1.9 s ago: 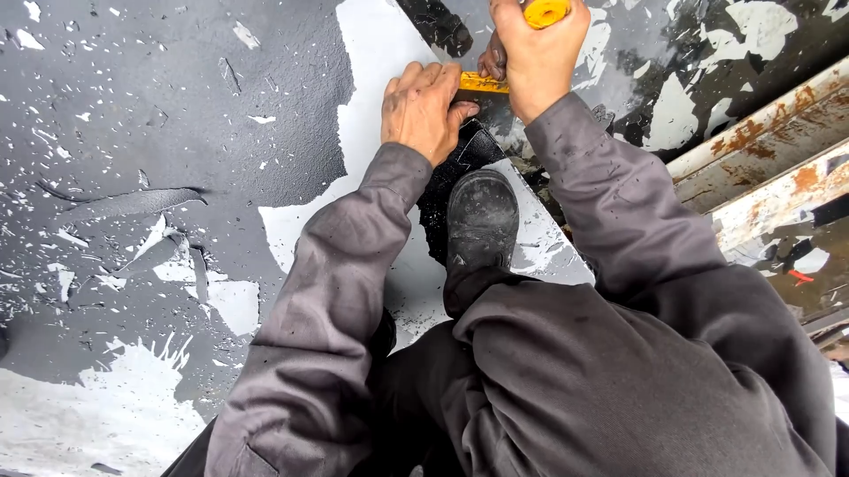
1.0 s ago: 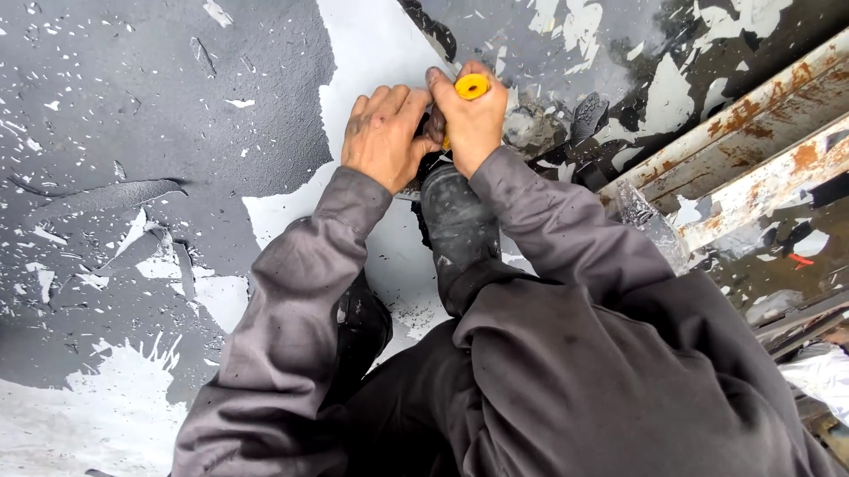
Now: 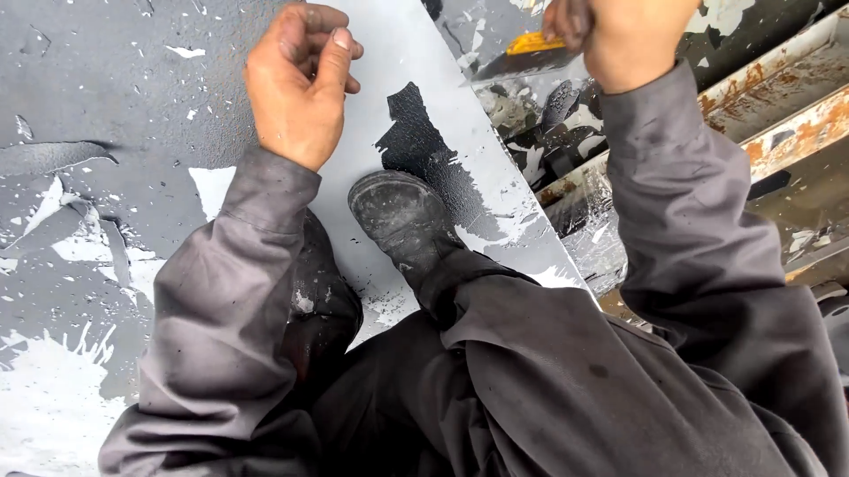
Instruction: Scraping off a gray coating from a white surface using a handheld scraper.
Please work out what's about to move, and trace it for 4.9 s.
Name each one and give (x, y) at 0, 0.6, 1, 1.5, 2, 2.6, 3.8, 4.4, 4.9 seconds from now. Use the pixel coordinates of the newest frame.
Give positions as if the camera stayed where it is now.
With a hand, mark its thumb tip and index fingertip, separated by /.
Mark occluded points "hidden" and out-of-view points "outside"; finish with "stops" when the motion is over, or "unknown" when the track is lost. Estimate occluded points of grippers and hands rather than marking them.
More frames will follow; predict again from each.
yellow-handled scraper: (535, 45) (477, 142) (475, 126) (471, 150) (478, 120) (490, 125) (507, 136) (450, 114) (404, 96)
left hand: (340, 32)/(340, 26) (236, 27)/(260, 41) (242, 24)/(270, 44) (227, 35)/(261, 55) (221, 9)/(269, 47) (200, 13)/(250, 46) outside/(231, 35) outside outside
right hand: outside/(562, 33) (456, 88)/(485, 99) (471, 57)/(508, 77) (468, 82)/(503, 93) (480, 47)/(516, 66) (497, 45)/(534, 71) (529, 63)/(561, 84) unknown

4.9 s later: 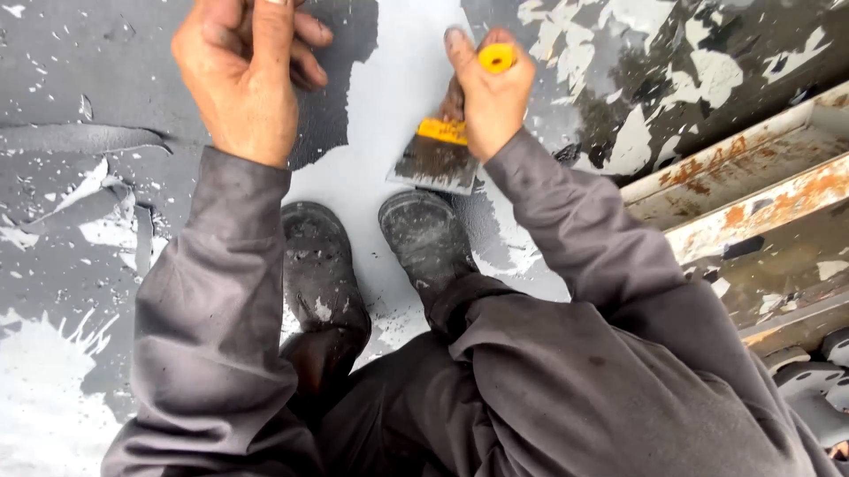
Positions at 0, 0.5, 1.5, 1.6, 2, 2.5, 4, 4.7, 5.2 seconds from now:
yellow-handled scraper: (448, 130) (465, 107) (549, 149) (489, 169) (549, 103) (489, 77) (466, 67) (471, 89) (472, 87)
left hand: outside/(291, 18) (233, 16)/(265, 29) (365, 37)/(372, 30) (374, 44)/(381, 37) (379, 50)/(386, 45) (378, 63)/(382, 27) (5, 381)/(6, 386) (121, 342)/(110, 351) (110, 358)/(80, 396)
right hand: (476, 25)/(490, 59) (512, 8)/(519, 42) (626, 85)/(615, 114) (563, 97)/(566, 127) (636, 38)/(620, 70) outside/(535, 1) outside/(492, 24) outside/(506, 16) outside/(518, 12)

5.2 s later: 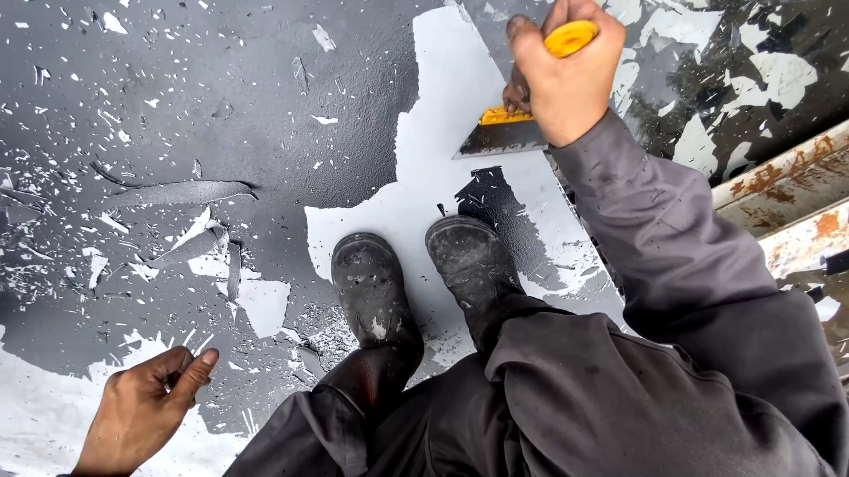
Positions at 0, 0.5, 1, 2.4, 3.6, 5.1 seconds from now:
yellow-handled scraper: (508, 115) (502, 116) (512, 98) (538, 47) (503, 194) (707, 33)
left hand: (212, 355)/(190, 386) (206, 348)/(194, 371) (210, 357)/(192, 383) (216, 368)/(207, 378) (230, 332)/(218, 346) (245, 304)/(229, 323)
right hand: (516, 18)/(547, 49) (503, 27)/(533, 54) (507, 20)/(521, 53) outside/(597, 11) (515, 114)/(539, 138) outside/(772, 20)

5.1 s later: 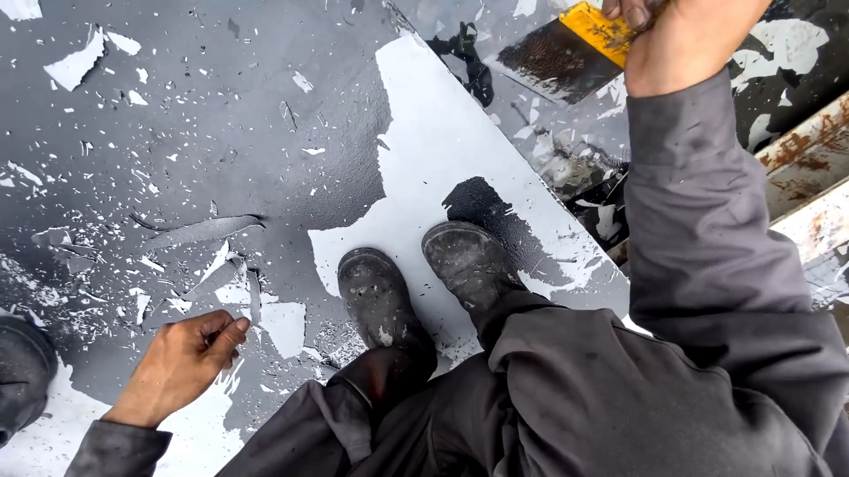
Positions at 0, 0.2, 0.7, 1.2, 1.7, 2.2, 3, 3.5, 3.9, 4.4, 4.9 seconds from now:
yellow-handled scraper: (594, 34) (470, 198) (488, 150) (459, 197) (432, 116) (396, 116) (329, 117) (444, 214) (366, 188) (280, 160) (282, 158)
left hand: (245, 331)/(234, 350) (249, 334)/(232, 357) (247, 326)/(231, 348) (239, 337)/(224, 364) (227, 377)/(236, 375) (247, 368)/(247, 376) (236, 404)/(236, 411) (228, 372)/(239, 362) (157, 253)/(162, 220) (9, 198)/(21, 165) (100, 175)/(101, 139)
right hand: outside/(647, 13) (455, 143)/(479, 157) (496, 72)/(515, 96) (440, 145)/(469, 158) (444, 42)/(472, 61) unknown

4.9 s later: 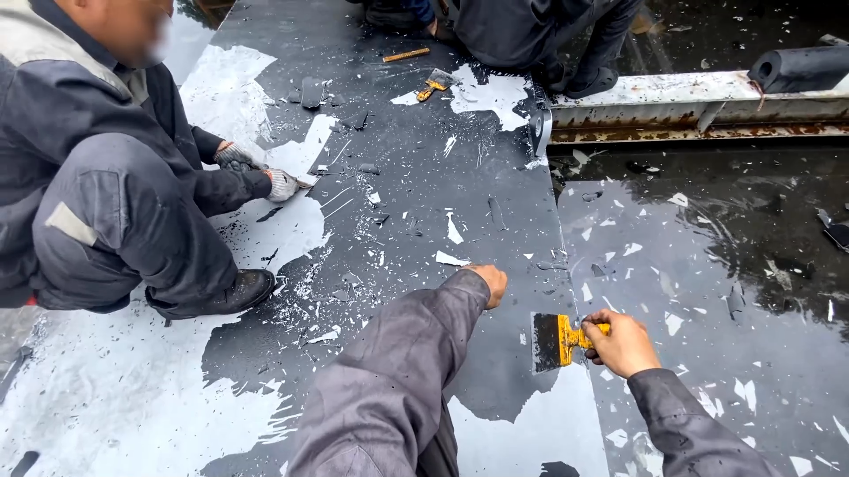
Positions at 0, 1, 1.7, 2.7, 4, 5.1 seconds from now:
yellow-handled scraper: (566, 339) (544, 339) (521, 367) (521, 383) (603, 409) (601, 363)
left hand: (488, 292)/(491, 286) (495, 289)/(502, 282) (489, 287)/(497, 278) (491, 285)/(498, 271) (509, 283)/(510, 286) (551, 395)/(546, 404)
right hand: (587, 323)/(588, 321) (571, 324)/(566, 321) (539, 361)/(536, 354) (535, 386)/(539, 391) (616, 418)/(612, 417) (607, 368)/(603, 372)

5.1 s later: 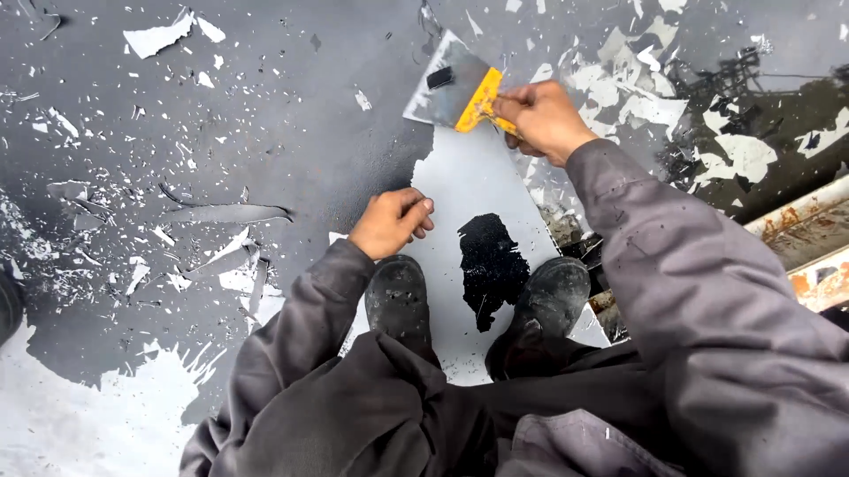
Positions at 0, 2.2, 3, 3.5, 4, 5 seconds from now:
yellow-handled scraper: (478, 101) (493, 94) (487, 159) (484, 192) (308, 171) (446, 183)
left hand: (426, 209)/(426, 217) (385, 184)/(405, 187) (379, 221)/(398, 223) (356, 219)/(374, 222) (334, 240)/(352, 243) (324, 240)/(333, 239)

